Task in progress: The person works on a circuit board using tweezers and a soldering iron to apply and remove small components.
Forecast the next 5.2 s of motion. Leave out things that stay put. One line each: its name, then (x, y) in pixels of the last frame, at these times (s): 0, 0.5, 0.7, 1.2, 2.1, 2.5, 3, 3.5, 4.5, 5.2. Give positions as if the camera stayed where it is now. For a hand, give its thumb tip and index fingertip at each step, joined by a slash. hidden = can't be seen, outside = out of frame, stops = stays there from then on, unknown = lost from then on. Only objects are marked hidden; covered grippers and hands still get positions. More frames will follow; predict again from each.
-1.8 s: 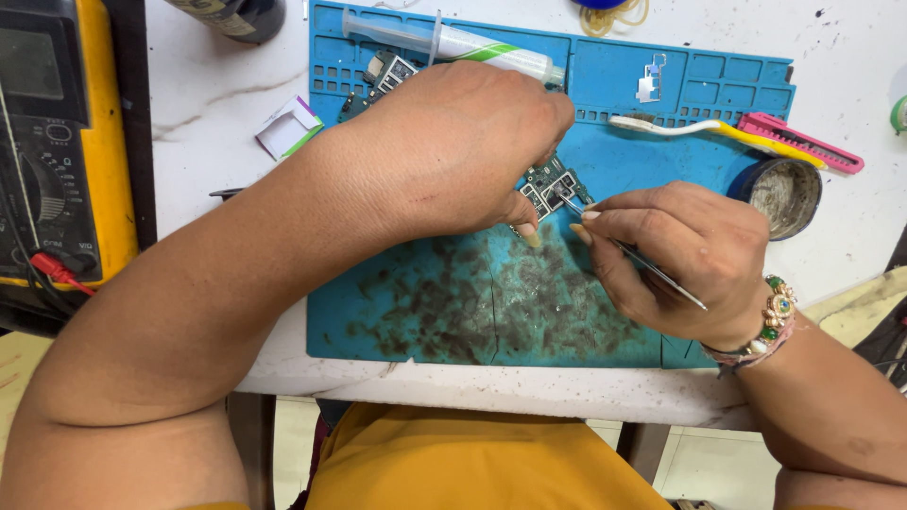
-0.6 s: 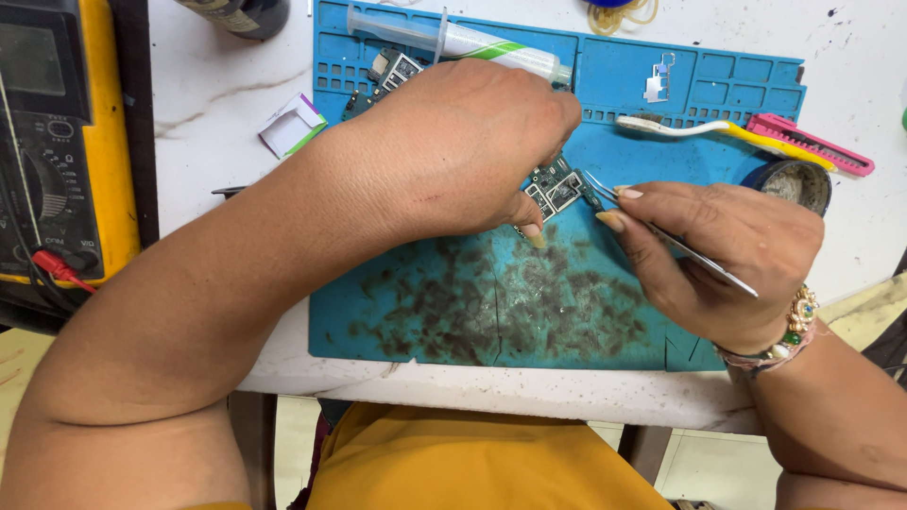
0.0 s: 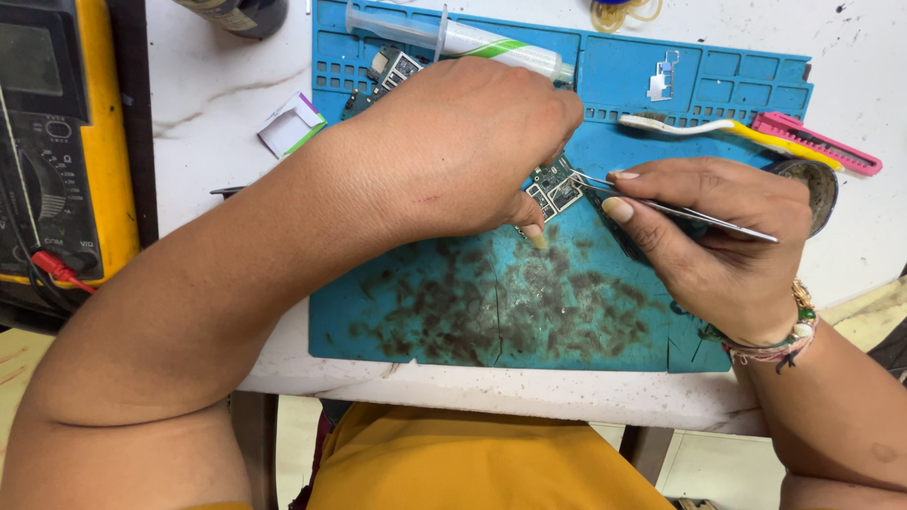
curved metal tweezers: (679, 211) (674, 215) (671, 216) (669, 227) (672, 228) (668, 230) stops
right hand: (617, 202)/(628, 173) (612, 200)/(624, 180) (611, 202)/(621, 185) (609, 210)/(619, 196) (616, 210)/(622, 198) (607, 216)/(617, 203) stops

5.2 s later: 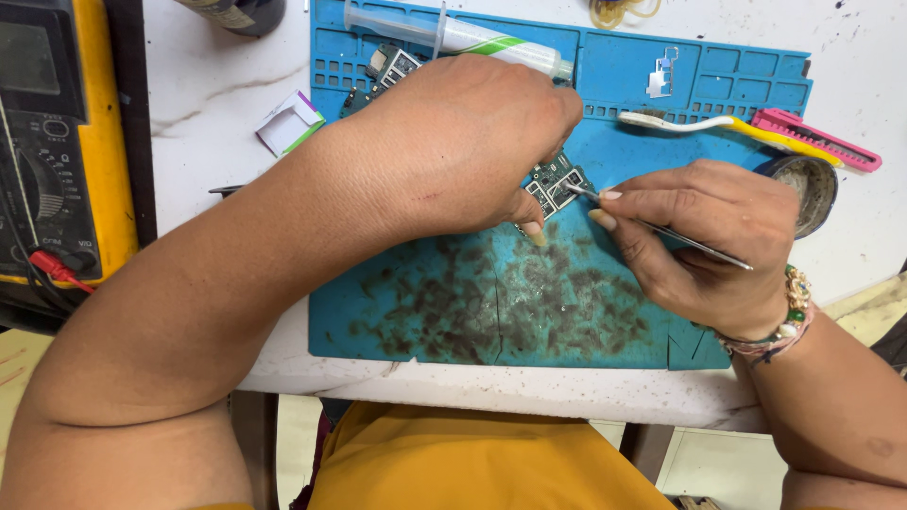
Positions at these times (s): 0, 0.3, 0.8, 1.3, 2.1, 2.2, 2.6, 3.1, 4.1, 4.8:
curved metal tweezers: (662, 229) (663, 225) (664, 224) (662, 226) (660, 226) (661, 225) (660, 228) (656, 235) (641, 251) (638, 253)
right hand: (613, 213)/(612, 201) (617, 211)/(614, 199) (614, 211)/(613, 199) (612, 211)/(615, 199) (609, 213)/(614, 201) (608, 211)/(615, 199) (610, 211)/(612, 199) (611, 210)/(611, 201) (600, 226)/(602, 213) (601, 229)/(600, 219)

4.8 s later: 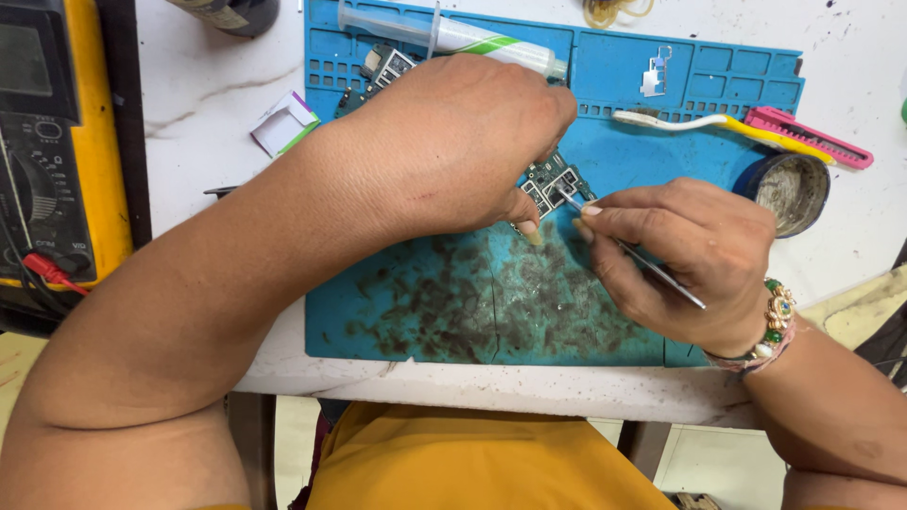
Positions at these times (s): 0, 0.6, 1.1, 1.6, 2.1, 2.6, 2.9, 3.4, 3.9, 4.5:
curved metal tweezers: (635, 252) (635, 249) (639, 248) (647, 244) (652, 239) (654, 239) (649, 240) (652, 238) (652, 238) (683, 232)
green circuit board with metal shield frames: (544, 184) (546, 184) (547, 185) (547, 186) (547, 186) (546, 185) (545, 187) (548, 184) (547, 184) (560, 193)
left hand: (526, 229)/(528, 135) (526, 226)/(528, 132) (527, 227)/(532, 130) (526, 227)/(528, 135) (526, 229)/(529, 133) (526, 229)/(529, 134) (527, 230)/(529, 133) (526, 229)/(530, 134) (526, 226)/(528, 136) (565, 227)/(576, 166)
right hand: (597, 228)/(596, 218) (600, 221)/(598, 211) (603, 224)/(603, 209) (602, 221)/(606, 210) (604, 217)/(609, 206) (603, 220)/(608, 206) (604, 220)/(608, 206) (603, 216)/(612, 208) (606, 221)/(614, 213) (624, 213)/(634, 198)

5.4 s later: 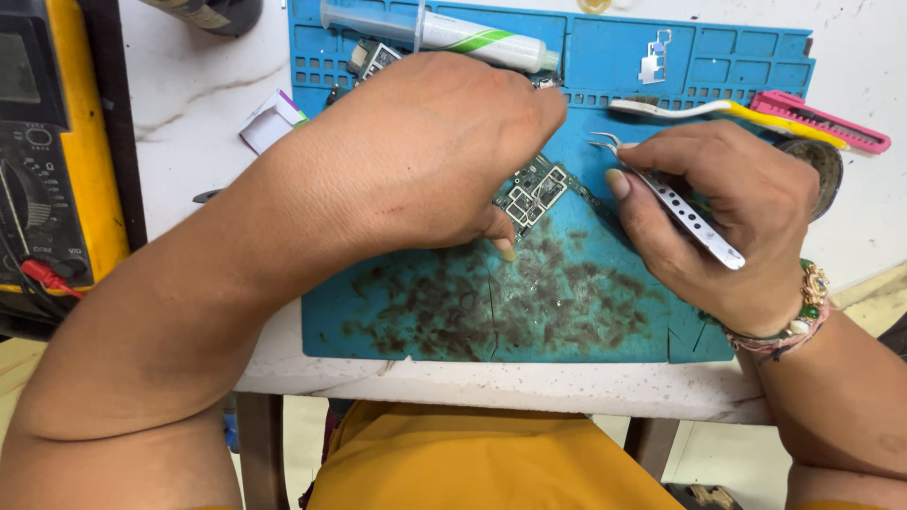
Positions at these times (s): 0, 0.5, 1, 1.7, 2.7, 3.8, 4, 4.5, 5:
curved metal tweezers: (670, 200) (659, 202) (663, 203) (656, 231) (658, 233) (652, 227) stops
left hand: (499, 233)/(523, 125) (507, 235)/(518, 124) (506, 256)/(534, 142) (513, 242)/(534, 140) stops
right hand: (621, 172)/(637, 150) (612, 177)/(625, 155) (619, 173)/(640, 152) (600, 217)/(605, 200) (601, 218)/(605, 201) (601, 219)/(601, 201) stops

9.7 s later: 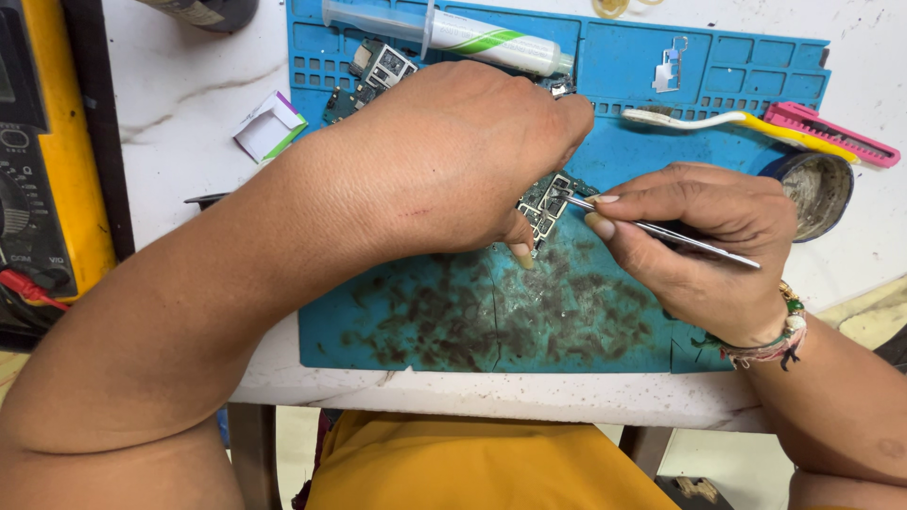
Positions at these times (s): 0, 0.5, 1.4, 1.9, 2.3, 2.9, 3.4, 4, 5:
right hand: (609, 223)/(609, 203) (612, 224)/(610, 204) (613, 220)/(614, 201) (612, 217)/(615, 205) (616, 223)/(620, 210) (607, 243)/(607, 221) (612, 228)/(616, 206) stops

